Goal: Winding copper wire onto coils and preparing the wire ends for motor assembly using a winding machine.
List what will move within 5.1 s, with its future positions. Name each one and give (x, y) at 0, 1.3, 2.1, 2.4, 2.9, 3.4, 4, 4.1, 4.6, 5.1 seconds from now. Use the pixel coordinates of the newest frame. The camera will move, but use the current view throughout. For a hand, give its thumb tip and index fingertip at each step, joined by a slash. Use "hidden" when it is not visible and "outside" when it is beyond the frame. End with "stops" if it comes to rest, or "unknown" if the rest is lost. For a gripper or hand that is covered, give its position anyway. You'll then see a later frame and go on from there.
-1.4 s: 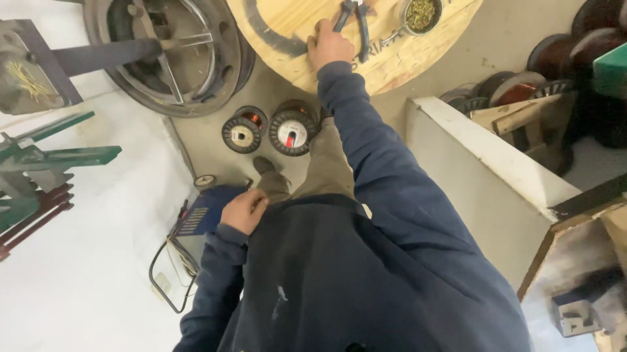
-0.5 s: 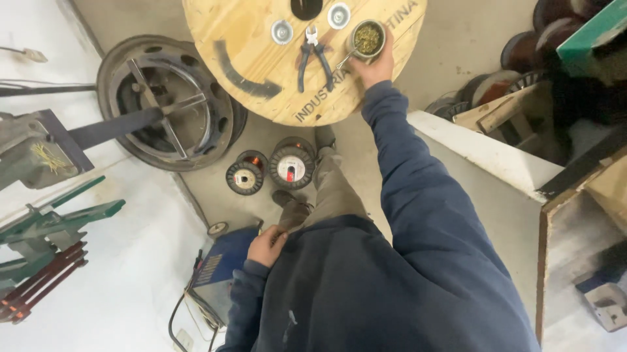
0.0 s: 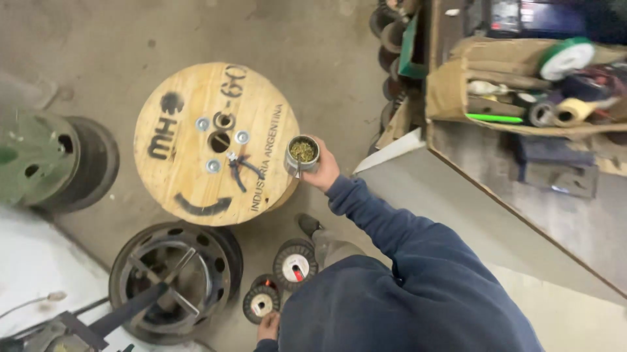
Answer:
metal mate cup with straw: (303, 153) outside outside outside (433, 23) outside outside outside outside outside
left hand: (279, 306)/(278, 307) (301, 308)/(301, 309) (337, 258)/(337, 259) (314, 229)/(315, 231) (295, 166)/(296, 167) (289, 49)/(261, 29) outside outside outside outside
right hand: (300, 172)/(307, 136) outside outside outside outside outside outside outside outside outside

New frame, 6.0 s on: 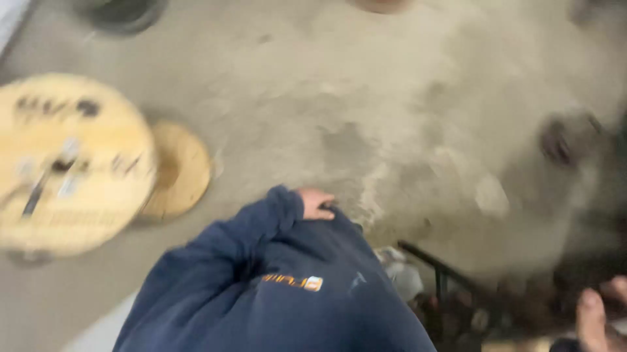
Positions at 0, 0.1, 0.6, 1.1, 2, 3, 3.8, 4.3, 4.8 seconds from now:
thin copper wire end: hidden hidden hidden hidden hidden (74, 267) outside outside outside
left hand: (333, 217)/(335, 202) (324, 220)/(324, 204) (207, 266)/(208, 262) (144, 260)/(144, 257) (133, 208)/(131, 207) (62, 275)/(60, 272) outside outside outside

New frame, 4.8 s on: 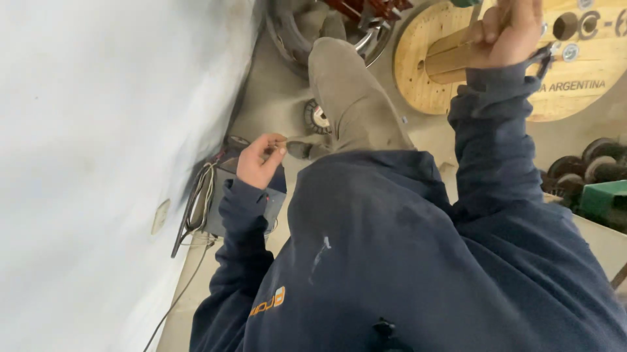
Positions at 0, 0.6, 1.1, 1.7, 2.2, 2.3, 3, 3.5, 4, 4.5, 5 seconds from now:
green winding form with copper coils: (377, 10) (377, 10) (377, 10) outside outside stops
thin pale yellow insulating sleeve: hidden hidden hidden outside outside outside outside (388, 111) (364, 115) (378, 111) (406, 31)
thin copper wire end: (284, 144) (311, 125) (311, 130) (311, 135) (316, 139) (312, 136) (345, 115) (380, 111) (408, 110) (374, 109) (375, 49)
left hand: (282, 148)/(281, 139) (310, 130)/(310, 121) (309, 131)/(310, 124) (308, 133)/(311, 130) (316, 133)/(317, 131) (313, 131)/(316, 128) (340, 114)/(343, 109) (371, 116)/(368, 108) (334, 118)/(333, 114) (377, 106)/(377, 103) (365, 62)/(367, 48)
right hand: outside (519, 20)/(512, 21) unknown

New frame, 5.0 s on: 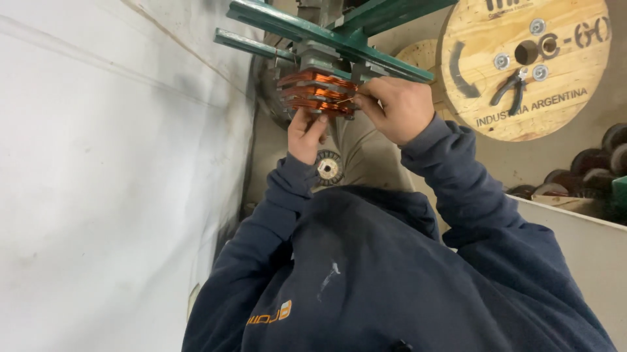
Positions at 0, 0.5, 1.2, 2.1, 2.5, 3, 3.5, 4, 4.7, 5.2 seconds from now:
thin pale yellow insulating sleeve: (343, 102) (342, 88) (351, 123) (354, 114) (354, 115) (353, 116) hidden hidden hidden (337, 99)
thin copper wire end: (324, 111) (335, 121) (351, 135) (352, 121) (364, 121) (351, 119) (352, 112) (351, 110) (351, 102) (337, 99)
left hand: (322, 117)/(322, 102) (339, 116)/(343, 99) (348, 141)/(349, 137) (352, 122)/(356, 104) (355, 123)/(355, 115) (348, 122)/(348, 114) (346, 122)/(354, 114) (338, 122)/(355, 112) (342, 111)/(344, 102) (333, 102)/(332, 98)
right hand: (359, 98)/(363, 92) (355, 106)/(365, 100) (359, 106)/(370, 97) (362, 123)/(369, 110) (374, 123)/(366, 102) (366, 122)/(365, 113) (351, 117)/(351, 100) (350, 117)/(351, 104) (357, 115)/(352, 96) (348, 108)/(347, 95)

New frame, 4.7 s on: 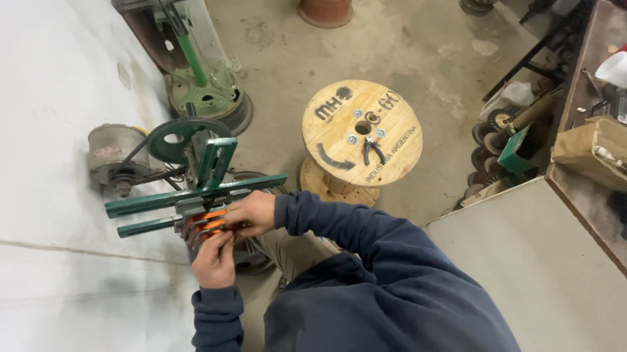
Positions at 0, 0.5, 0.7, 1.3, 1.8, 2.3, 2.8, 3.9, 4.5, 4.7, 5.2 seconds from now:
thin pale yellow insulating sleeve: hidden (222, 236) (221, 232) (219, 234) (222, 235) hidden hidden (238, 239) (237, 234) (238, 235) (241, 230)
thin copper wire end: (232, 232) (222, 236) (219, 233) (217, 238) (221, 238) (222, 238) hidden (238, 244) (241, 241) (241, 241) (248, 236)
left hand: (231, 241)/(228, 235) (222, 239)/(219, 237) (217, 239)/(216, 237) (216, 243)/(215, 241) (220, 244)/(219, 242) (223, 244)/(219, 241) (229, 250)/(229, 243) (239, 254)/(239, 249) (245, 244)/(242, 243) (246, 244)/(244, 243) (256, 239)/(253, 237)
right hand: (242, 236)/(229, 228) (233, 236)/(227, 229) (229, 227)/(224, 218) (226, 233)/(224, 225) (223, 227)/(223, 222) (227, 236)/(223, 231) (227, 237)/(219, 233) (240, 230)/(238, 220) (236, 216)/(235, 208) (236, 217)/(236, 208) (241, 217)/(244, 209)

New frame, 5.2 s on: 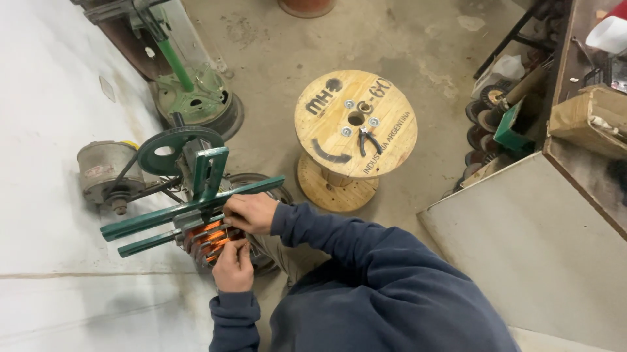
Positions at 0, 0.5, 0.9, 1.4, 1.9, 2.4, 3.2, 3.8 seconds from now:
left hand: (246, 243)/(243, 241) (237, 242)/(231, 237) (237, 246)/(233, 239) (238, 240)/(233, 231) (233, 241)/(224, 237) (233, 246)/(228, 239) (231, 241)/(226, 239) (237, 250)/(234, 244)
right hand: (228, 222)/(230, 213) (231, 219)/(233, 210) (245, 244)/(243, 235) (246, 238)/(246, 229) (241, 243)/(244, 235) (241, 238)/(228, 231) (238, 238)/(230, 229) (238, 243)/(230, 236)

